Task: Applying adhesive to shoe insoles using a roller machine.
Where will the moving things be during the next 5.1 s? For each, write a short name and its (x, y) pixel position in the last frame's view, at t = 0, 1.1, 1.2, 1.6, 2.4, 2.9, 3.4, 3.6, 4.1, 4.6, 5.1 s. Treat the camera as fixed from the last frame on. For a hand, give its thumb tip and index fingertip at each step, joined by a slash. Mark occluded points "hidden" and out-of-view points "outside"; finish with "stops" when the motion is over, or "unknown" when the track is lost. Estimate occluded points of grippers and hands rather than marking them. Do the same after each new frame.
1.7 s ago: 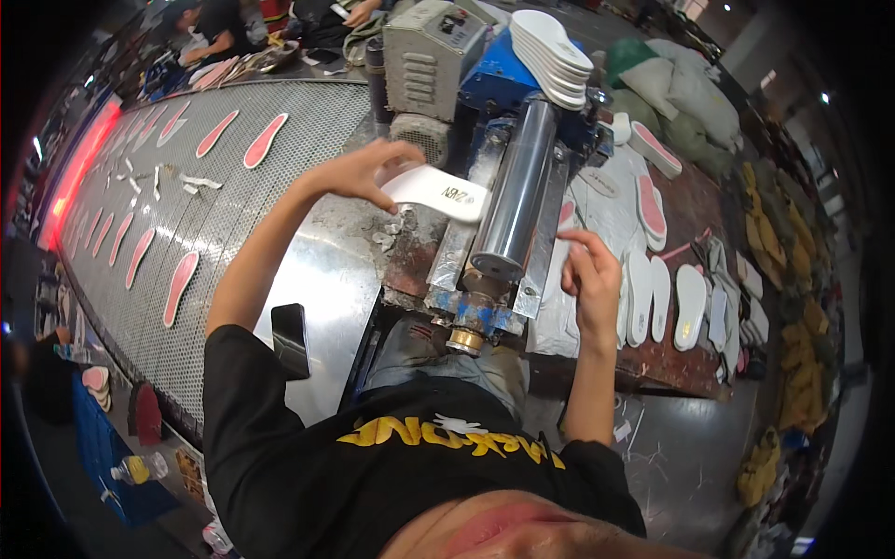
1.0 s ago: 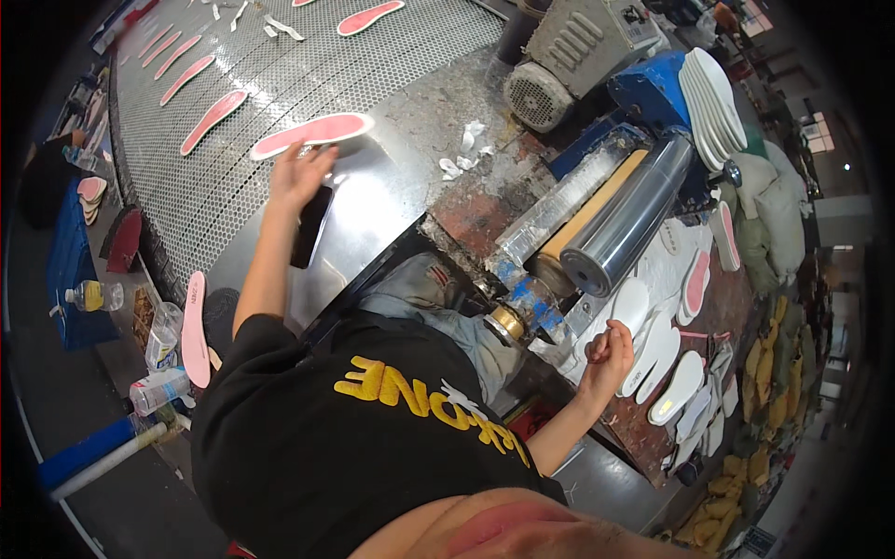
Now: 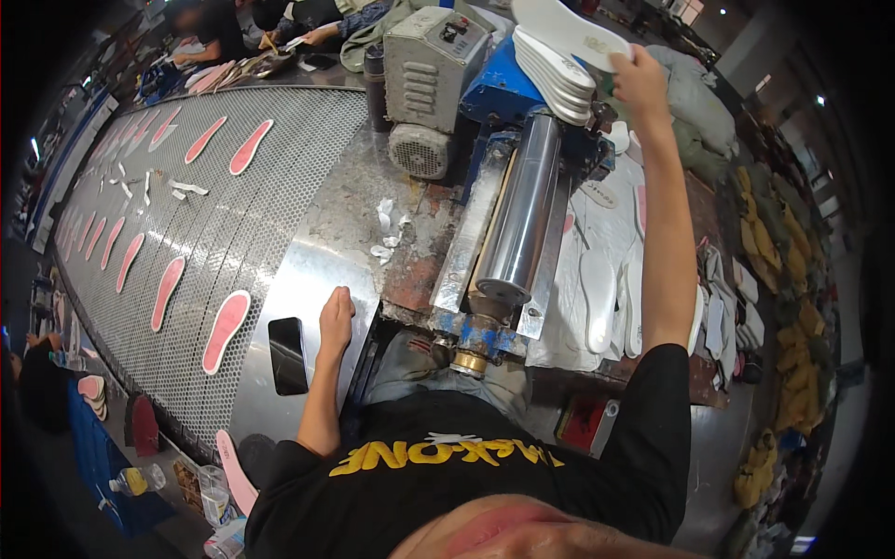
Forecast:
white insole with pink underside: (571, 31) (434, 205) (417, 214) (302, 256) (288, 166) stops
left hand: (342, 290)/(347, 307) (380, 226)/(432, 170) (355, 231)/(392, 180) (264, 259)/(296, 258) (301, 236)/(307, 239) (316, 234)/(310, 239) (322, 235)/(317, 245) (329, 244)/(325, 259) (465, 394)/(466, 401) (476, 391)/(487, 398) (478, 392)/(452, 405)
right hand: (611, 52)/(614, 57) (568, 254)/(553, 240) (576, 260)/(563, 245) (580, 278)/(567, 274) (566, 321)/(563, 328) (593, 333)/(612, 333) (584, 335)/(607, 333) (587, 338)/(604, 332) (466, 383)/(467, 381) (471, 389)/(478, 390) (470, 394)/(468, 390)

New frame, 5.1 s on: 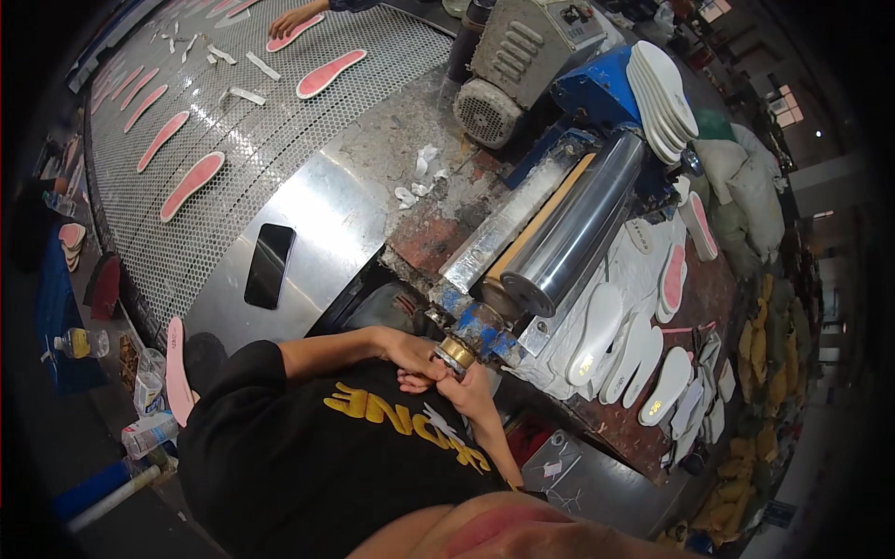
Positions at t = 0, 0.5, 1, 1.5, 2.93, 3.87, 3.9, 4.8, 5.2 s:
white and pink insole with gold logo: (596, 333) (596, 333) (599, 323) (612, 342) (408, 144) (215, 232) (215, 233) (205, 214) (205, 214)
white insole with pink underside: (666, 87) (666, 87) (666, 87) (666, 87) (666, 87) (666, 87) (666, 87) (685, 221) (601, 244)
left hand: (447, 378)/(415, 379) (421, 343)/(428, 343) (415, 320)/(406, 332) (384, 270)/(384, 277) (389, 154)/(407, 132) (209, 232)/(225, 228) (208, 233)/(223, 228) (367, 228)/(352, 257) (502, 200)/(541, 156)
right hand: (438, 375)/(437, 371) (552, 372)/(543, 381) (569, 354)/(596, 363) (617, 380)/(627, 375) (605, 320)/(584, 317) (703, 317)/(686, 321) (709, 297)/(697, 307) (755, 263)/(751, 243) (669, 288)/(657, 278)

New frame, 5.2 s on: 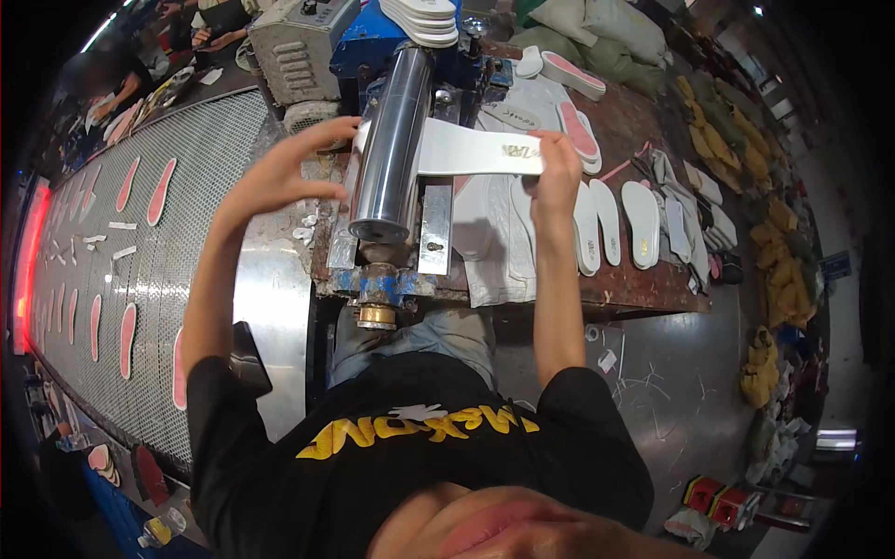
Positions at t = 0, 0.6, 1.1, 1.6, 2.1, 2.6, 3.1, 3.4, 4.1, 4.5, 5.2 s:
white insole with pink underside: (461, 150) (298, 154) (229, 242) (187, 191) stops
white insole with pink underside: (587, 226) (587, 226) (587, 226) (587, 226) (587, 226) (581, 216) (592, 202) (488, 155) (281, 165) (262, 205) (193, 375)
left hand: (340, 182)/(347, 127) (254, 224)/(271, 174) (195, 266)/(216, 257) (179, 225)/(195, 229) (241, 235)/(250, 246) (250, 229)/(254, 247) (263, 200)/(266, 215) (334, 165)/(350, 125) (266, 203)/(285, 169) (262, 215)/(268, 197) (189, 374)/(198, 364)
right hand: (547, 137)/(531, 137) (500, 166)/(485, 167) (497, 195)/(486, 200) (522, 233)/(516, 243) (506, 249)/(515, 251) (578, 255)/(606, 257) (644, 222)/(640, 208) (559, 155)/(552, 148) (502, 189)/(486, 183) (515, 219)/(505, 218) (490, 202)/(484, 204)

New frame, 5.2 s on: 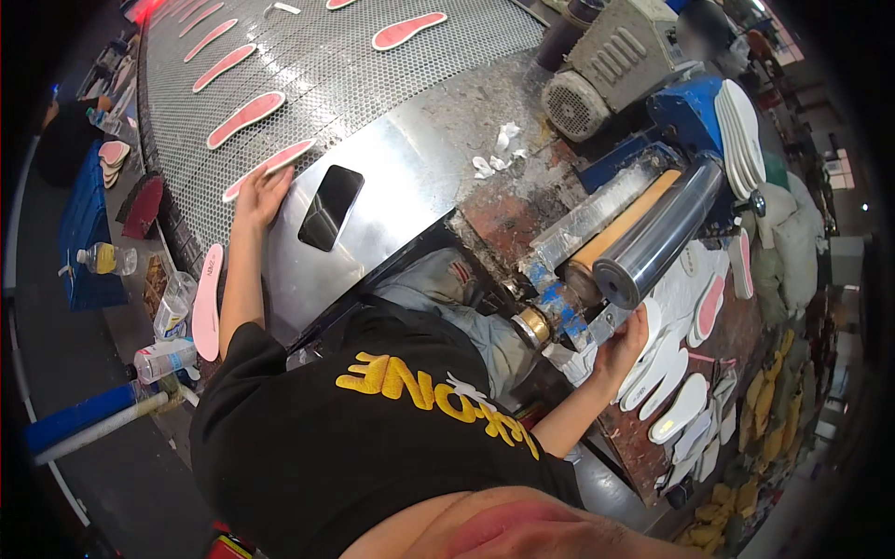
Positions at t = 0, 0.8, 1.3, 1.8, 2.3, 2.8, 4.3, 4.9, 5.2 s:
white insole with pink underside: (268, 169) (284, 166) (292, 174) (286, 180) (274, 195) stops
white insole with pink underside: (744, 129) (744, 130) (765, 155) (674, 275) (578, 152) (396, 111) hidden hidden hidden
left hand: (265, 165)/(280, 164) (271, 154)/(269, 154) (281, 170)/(274, 162) (540, 174)/(581, 133) (525, 135)/(590, 113) (360, 92)/(387, 116) (355, 183)/(418, 216) (380, 196)/(441, 234) (390, 205)/(452, 239)
right hand: (636, 305)/(630, 301) (742, 148)/(759, 176) (805, 247)/(797, 238) (709, 322)/(709, 304) (666, 287)/(662, 268) (665, 294)/(657, 287) (388, 271)/(392, 254) (398, 265)/(408, 263) (400, 269)/(413, 265)

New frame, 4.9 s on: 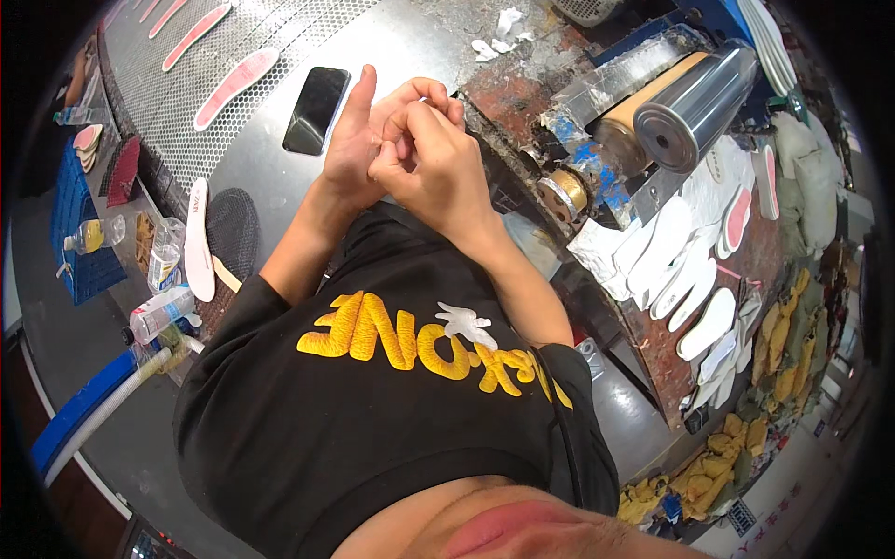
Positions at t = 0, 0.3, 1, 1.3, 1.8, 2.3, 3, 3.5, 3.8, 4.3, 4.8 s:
left hand: (362, 67)/(441, 101) (374, 72)/(454, 105) (357, 66)/(457, 84) (373, 65)/(468, 88) (382, 65)/(472, 89) (357, 49)/(460, 69) (393, 56)/(478, 78) (397, 46)/(482, 66) (387, 38)/(473, 59) (368, 34)/(468, 53) (383, 52)/(475, 80)
right hand: (392, 143)/(404, 138) (394, 146)/(410, 140) (391, 143)/(402, 131) (396, 141)/(409, 131) (404, 142)/(414, 136) (403, 138)/(416, 126) (405, 138)/(423, 136) (412, 146)/(425, 144) (405, 159)/(421, 155) (409, 110)/(419, 99) (385, 125)/(403, 107)

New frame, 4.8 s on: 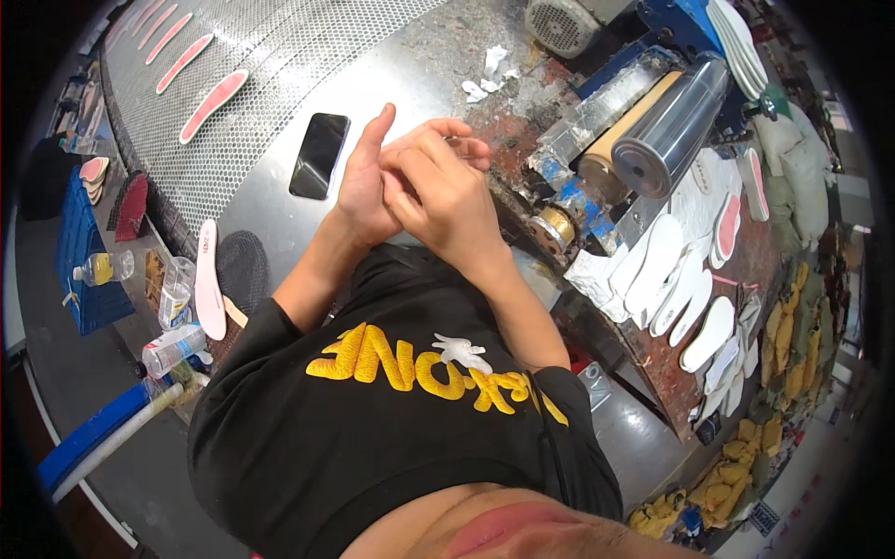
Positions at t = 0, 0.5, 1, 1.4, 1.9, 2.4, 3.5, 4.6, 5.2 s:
white insole with pink underside: (737, 41) (737, 41) (737, 41) (737, 41) (736, 34) (736, 31) (632, 99) (382, 15) hidden
left hand: (382, 104)/(467, 126) (407, 120)/(477, 149) (402, 121)/(464, 144) (419, 129)/(471, 161) (412, 109)/(396, 141) (432, 126)/(414, 147) (563, 58)/(638, 48) (330, 10)/(365, 12) (398, 53)/(392, 84)
right hand: (389, 175)/(404, 157) (403, 181)/(415, 171) (408, 184)/(419, 179) (446, 259)/(458, 252) (732, 44)/(758, 76) (745, 66)/(759, 91) (691, 192)/(682, 170) (677, 269)/(660, 259) (666, 291)/(670, 297)

